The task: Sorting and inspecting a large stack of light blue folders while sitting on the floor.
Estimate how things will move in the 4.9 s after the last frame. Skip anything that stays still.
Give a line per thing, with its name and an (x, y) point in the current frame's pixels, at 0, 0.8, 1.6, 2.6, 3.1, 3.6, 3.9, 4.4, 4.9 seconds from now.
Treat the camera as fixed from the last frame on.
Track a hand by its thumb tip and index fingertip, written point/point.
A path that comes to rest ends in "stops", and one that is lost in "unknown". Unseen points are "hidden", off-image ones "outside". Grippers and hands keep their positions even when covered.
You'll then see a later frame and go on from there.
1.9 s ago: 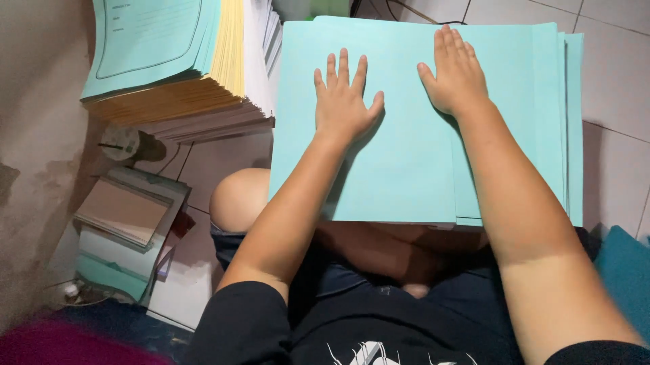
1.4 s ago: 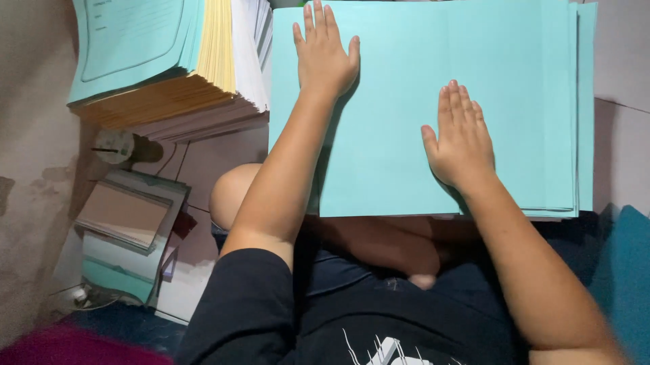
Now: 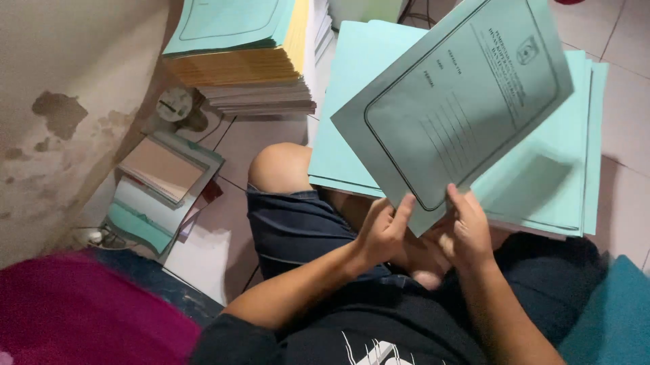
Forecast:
light blue paper folder: (455, 106) (235, 11) (227, 26) outside stops
light blue paper folder: (518, 167) (518, 167) (518, 167) (489, 120) (499, 126) (485, 121) (486, 121) (473, 115) (426, 108)
left hand: (417, 193)/(403, 228) (171, 20)/(151, 4) (171, 47)/(168, 33) (352, 138)/(325, 119) (341, 126)/(330, 128) (329, 130)/(327, 144) (324, 127)/(324, 123) (301, 117)/(303, 118) (523, 147)/(542, 118)
right hand: (447, 180)/(448, 189) outside outside (554, 181)/(592, 173) (564, 190)/(583, 182) (566, 196)/(593, 187) (558, 194)/(581, 185) (514, 185)/(560, 171) (492, 197)/(512, 178)

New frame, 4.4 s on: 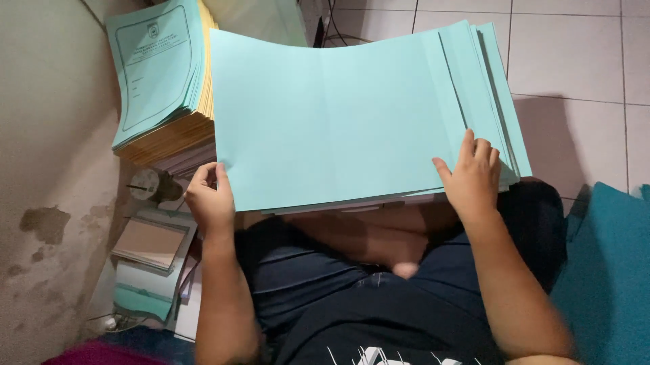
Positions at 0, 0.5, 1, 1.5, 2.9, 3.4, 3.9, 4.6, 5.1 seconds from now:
light blue paper folder: (335, 122) (326, 123) (329, 127) (321, 128) (329, 131) (399, 107) (351, 110) (353, 121) (361, 116)
left hand: (218, 167)/(221, 167) (431, 125)/(435, 95) (425, 117)/(417, 82) (415, 107)/(414, 82) (416, 132)/(418, 113) (407, 137)/(420, 133) (316, 128)/(316, 126) (369, 156)/(357, 129) (343, 96)/(326, 72)
right hand: (436, 161)/(468, 135) (421, 178)/(436, 155) (431, 77)/(420, 58) (430, 130)/(429, 101) (448, 166)/(460, 154) (533, 134)/(531, 130) (373, 182)/(381, 150) (390, 157)/(406, 128) (379, 66)/(389, 42)

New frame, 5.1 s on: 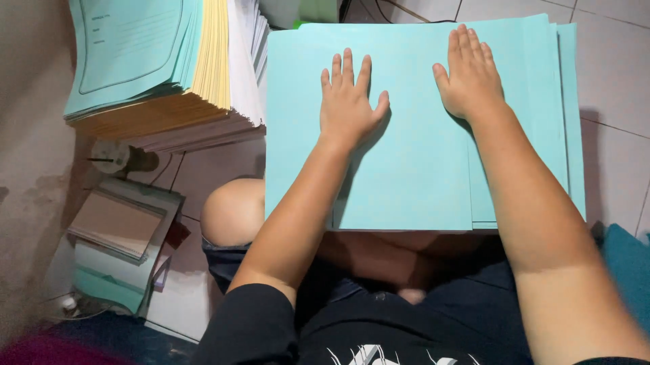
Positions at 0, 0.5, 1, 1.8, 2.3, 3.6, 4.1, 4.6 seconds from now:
light blue paper folder: (404, 127) (401, 129) (405, 127) (406, 135) (405, 136) (187, 92) (126, 67) (138, 67)
left hand: (385, 94)/(367, 57) (381, 104)/(357, 69) (372, 139)/(348, 108) (406, 220)/(403, 172) (388, 243)/(396, 205) (2, 136)/outside (13, 71)/(15, 82) (60, 87)/(59, 71)
right hand: (438, 64)/(455, 31) (435, 171)/(460, 137) (435, 172)/(460, 140) (437, 173)/(463, 143) (485, 192)/(480, 181) (299, 96)/(308, 92) (176, 19)/(184, 27) (155, 89)/(172, 33)

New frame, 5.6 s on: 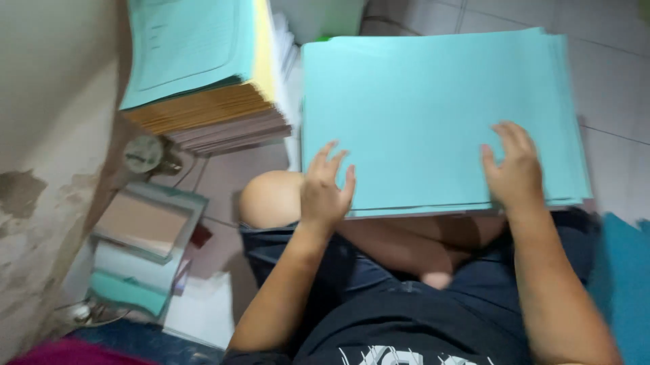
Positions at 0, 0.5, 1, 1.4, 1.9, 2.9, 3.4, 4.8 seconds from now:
light blue paper folder: (427, 122) (409, 121) (411, 134) (417, 132) (417, 127) (417, 127) (366, 123) (355, 133)
left hand: (346, 165)/(338, 149) (343, 161)/(303, 142) (351, 166)/(309, 148) (325, 163)/(320, 172) (311, 160)/(307, 162) (315, 160)/(312, 166) (270, 162)/(265, 167) (478, 130)/(475, 102)
right hand: (481, 151)/(492, 130) (543, 176)/(565, 175) (551, 193)/(603, 179) (544, 197)/(571, 183) (542, 197)/(567, 185) (563, 194)/(570, 186) (535, 194)/(557, 179) (480, 187)/(487, 156)

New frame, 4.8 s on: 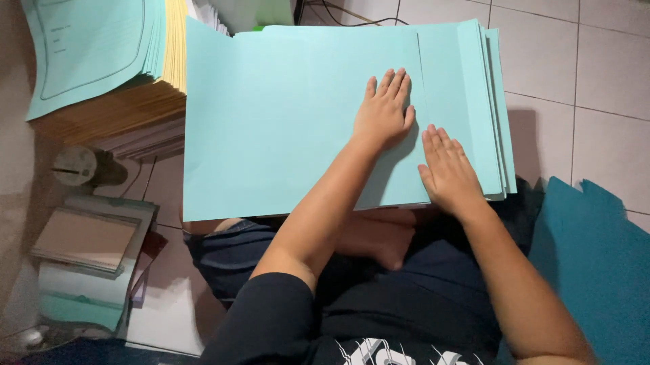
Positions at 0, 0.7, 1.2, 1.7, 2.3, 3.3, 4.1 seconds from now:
light blue paper folder: (305, 122) (304, 122) (305, 123) (307, 121) (305, 122) (443, 108) (354, 116)
left hand: (412, 108)/(408, 80) (408, 107)/(404, 75) (408, 104)/(407, 75) (412, 104)/(402, 73) (412, 105)/(402, 70) (418, 124)/(422, 122) (311, 151)/(286, 112)
right hand: (419, 165)/(424, 134) (409, 66)/(406, 39) (432, 179)/(428, 147) (410, 58)/(405, 32) (432, 183)/(435, 151) (554, 134)/(553, 117) (397, 183)/(406, 152)

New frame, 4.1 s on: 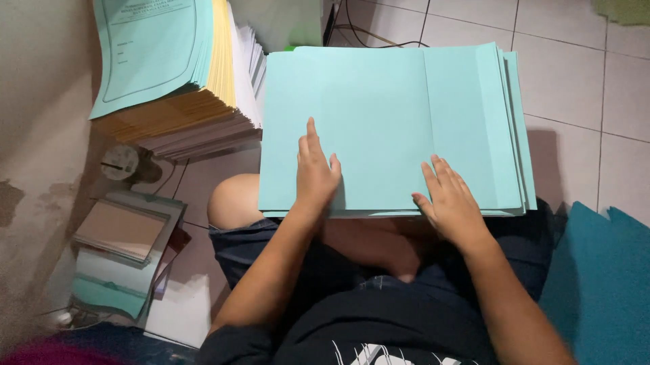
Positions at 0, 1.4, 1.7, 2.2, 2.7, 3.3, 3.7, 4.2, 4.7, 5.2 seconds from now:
left hand: (334, 160)/(314, 124) (392, 181)/(376, 143) (391, 182)/(375, 144) (394, 178)/(373, 143) (358, 67)/(332, 49) (361, 183)/(358, 153) (362, 181)/(359, 149) (365, 180)/(360, 151) (383, 192)/(367, 164) (364, 220)/(372, 167)
right hand: (413, 195)/(423, 166) (415, 165)/(423, 133) (404, 78)/(412, 54) (411, 180)/(423, 153) (414, 186)/(426, 156) (409, 172)/(424, 144) (403, 69)/(413, 45) (416, 182)/(428, 152) (434, 169)/(436, 170) (440, 169)/(432, 173)

